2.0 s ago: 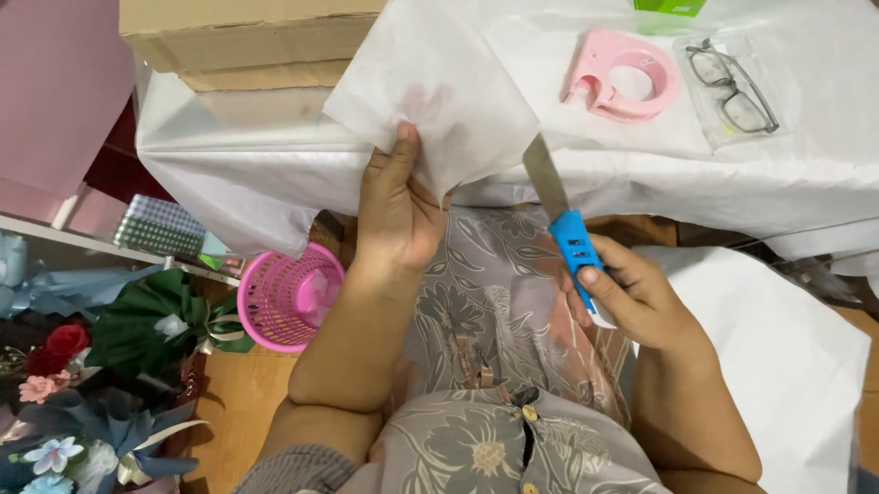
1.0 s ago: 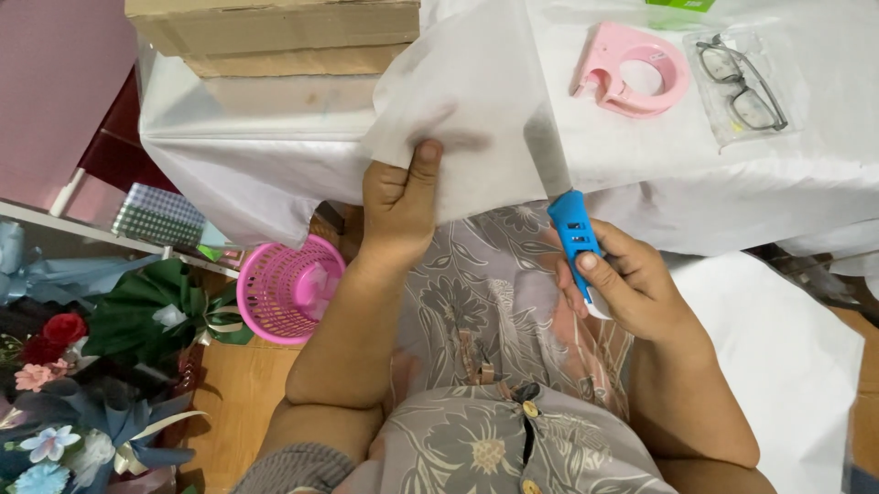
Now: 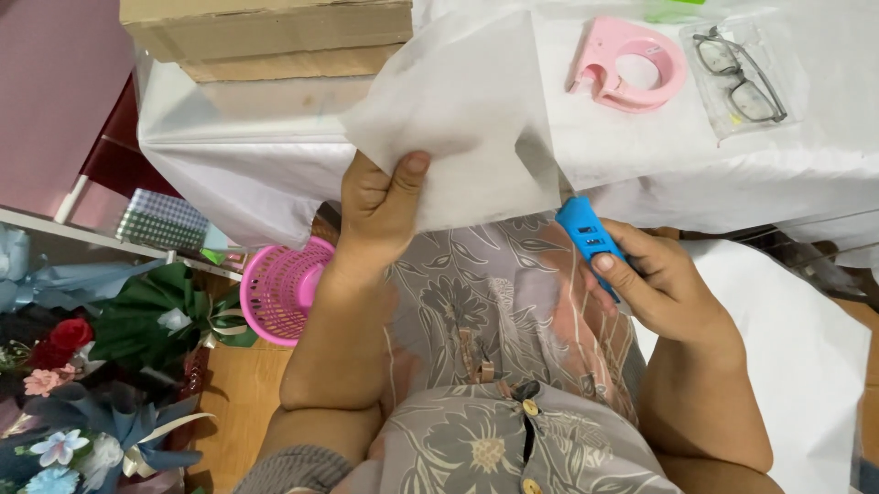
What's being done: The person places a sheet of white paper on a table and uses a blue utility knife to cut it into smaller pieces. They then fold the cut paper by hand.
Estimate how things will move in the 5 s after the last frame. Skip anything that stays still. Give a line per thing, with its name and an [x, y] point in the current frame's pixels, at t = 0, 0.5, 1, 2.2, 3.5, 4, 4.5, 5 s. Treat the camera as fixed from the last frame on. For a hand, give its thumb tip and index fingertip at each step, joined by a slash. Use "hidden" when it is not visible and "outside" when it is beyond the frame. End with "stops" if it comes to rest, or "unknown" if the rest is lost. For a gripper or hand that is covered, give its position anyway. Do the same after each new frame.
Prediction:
blue utility knife: [575, 217] [583, 212] [592, 210] [628, 202] [791, 57] [802, 70] stops
white translucent paper piece: [456, 130] [477, 150] [495, 168] [491, 203] [520, 72] [533, 76] [514, 62] [498, 21]
left hand: [419, 149]/[420, 132] [434, 167]/[435, 133] [449, 179]/[452, 136] [450, 193]/[470, 162] [493, 80]/[496, 65] [515, 85]/[490, 67] [503, 76]/[495, 79] [481, 51]/[476, 74]
right hand: [599, 258]/[570, 234] [607, 258]/[576, 230] [618, 255]/[587, 227] [649, 250]/[623, 212] [799, 95]/[812, 90] [642, 115]/[640, 92] [640, 99]/[650, 81] [619, 122]/[625, 87]

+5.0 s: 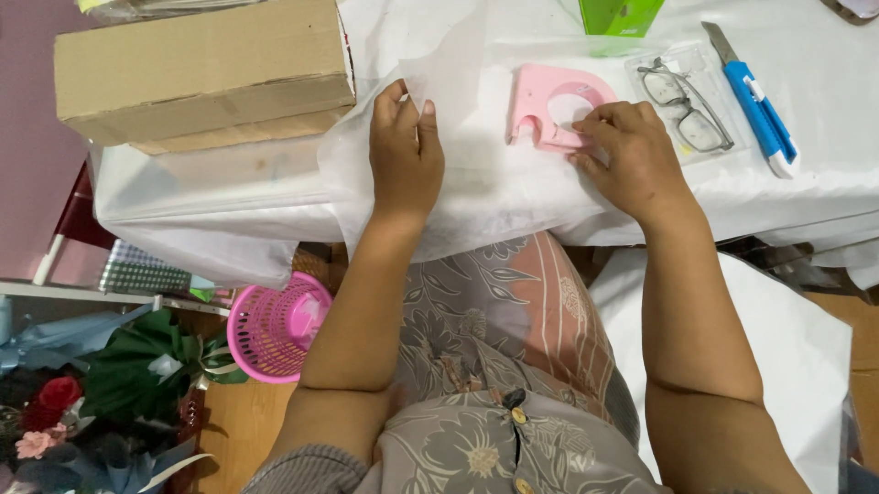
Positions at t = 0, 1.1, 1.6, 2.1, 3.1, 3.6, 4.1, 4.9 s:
white translucent paper piece: [439, 75] [434, 257] [446, 287] [452, 268] [507, 267] [530, 272] [515, 264] [482, 273]
pink tape dispenser: [560, 108] [542, 130] stops
left hand: [425, 107]/[425, 125] [329, 274]/[442, 189] [363, 262]/[425, 217] [364, 275]/[415, 226] [401, 290]/[474, 262] [516, 333]/[515, 294] [471, 279]/[480, 279] [476, 291]/[478, 300]
right hand: [575, 156]/[577, 123] [464, 291]/[446, 298] [484, 328]/[478, 298] [518, 317]/[503, 296] [570, 256]/[630, 206] [591, 277]/[663, 243] [503, 292]/[546, 242] [502, 336]/[556, 247]

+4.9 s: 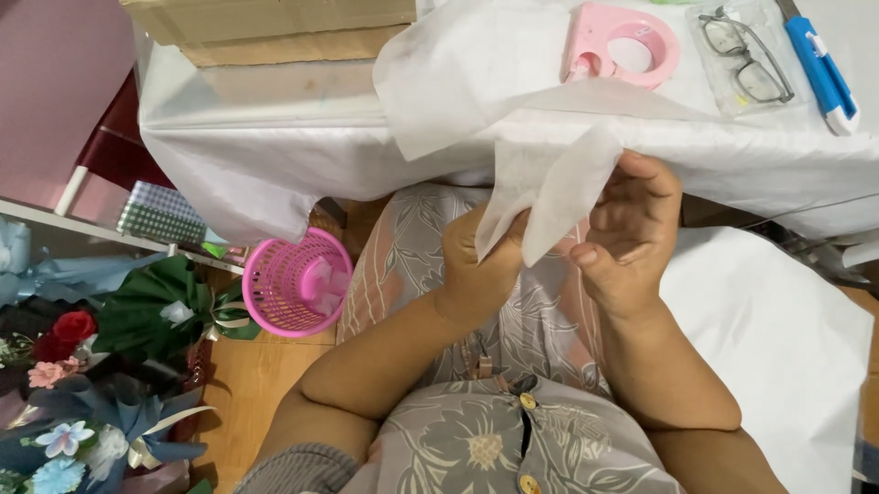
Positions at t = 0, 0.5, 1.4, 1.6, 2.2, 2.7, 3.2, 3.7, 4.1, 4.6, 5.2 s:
white translucent paper piece: [549, 189] [536, 214] [548, 190] [554, 200] [567, 188] [567, 183] [556, 176] [566, 185] [570, 208] [570, 188] [566, 195]
left hand: [540, 209]/[542, 218] [544, 220]/[540, 224] [545, 210]/[545, 209] [550, 223]/[541, 224] [535, 211]/[545, 209] [539, 214]/[548, 205] [550, 203]/[544, 184] [558, 215]/[556, 197] [556, 214]/[549, 202] [543, 202]/[537, 189] [550, 215]/[522, 168]
right hand: [568, 250]/[629, 165] [558, 228]/[575, 188] [591, 237]/[633, 141] [562, 256]/[651, 143] [569, 222]/[663, 147] [598, 209]/[644, 134] [597, 213]/[637, 150] [584, 195]/[603, 166] [584, 206]/[597, 192] [558, 199]/[592, 187] [555, 208]/[588, 208]

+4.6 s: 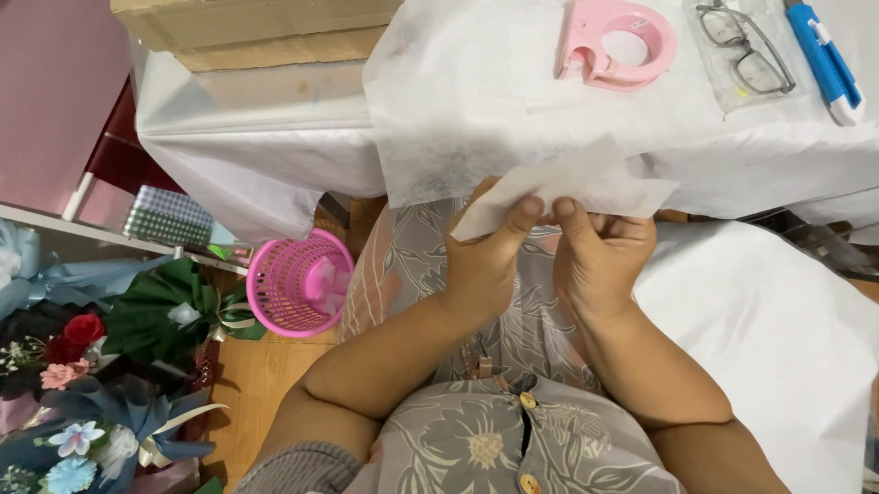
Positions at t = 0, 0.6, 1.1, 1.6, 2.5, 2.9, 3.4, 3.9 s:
white translucent paper piece: [566, 185] [561, 192] [557, 211] [561, 212] [567, 224] [558, 204] [552, 202] [557, 232]
left hand: [537, 201]/[531, 187] [545, 213]/[516, 165] [548, 219]/[525, 179] [549, 226]/[521, 181] [559, 234]/[536, 214] [553, 217]/[546, 204] [548, 215]/[539, 200] [549, 242]/[540, 223]
right hand: [555, 196]/[589, 183] [550, 206]/[584, 205] [554, 221]/[572, 225] [561, 226]/[590, 219] [555, 225]/[570, 214] [551, 213]/[571, 205] [559, 219]/[571, 211] [547, 241]/[578, 190]

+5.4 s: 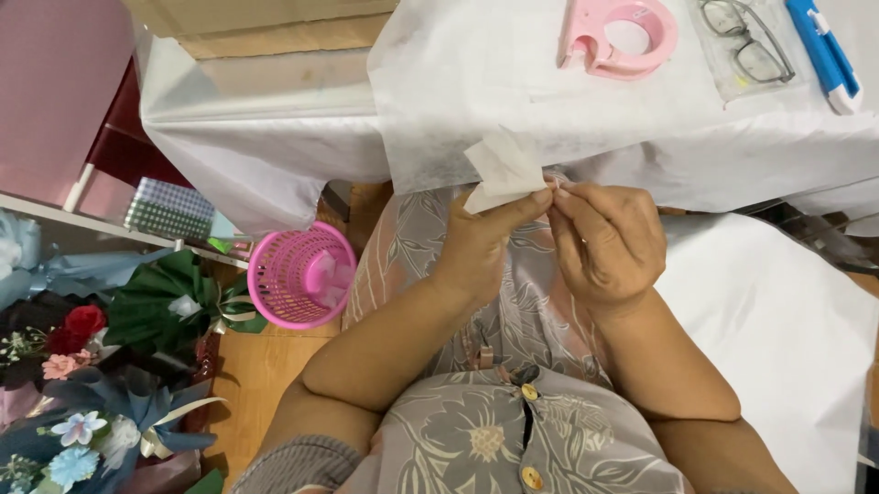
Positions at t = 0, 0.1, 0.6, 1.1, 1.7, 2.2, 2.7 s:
white translucent paper piece: [508, 172] [509, 172] [522, 185] [507, 146] [563, 216] [554, 227] [506, 180]
left hand: [554, 193]/[546, 176] [560, 193]/[545, 178] [562, 221]/[542, 148] [543, 188]/[537, 182] [549, 212]/[547, 210] [541, 207]/[545, 206] [525, 179]/[520, 181]
right hand: [553, 192]/[554, 198] [556, 192]/[553, 199] [562, 220]/[553, 223] [540, 192]/[544, 190] [623, 217]/[592, 171] [609, 187]/[611, 161] [615, 162]/[608, 164]

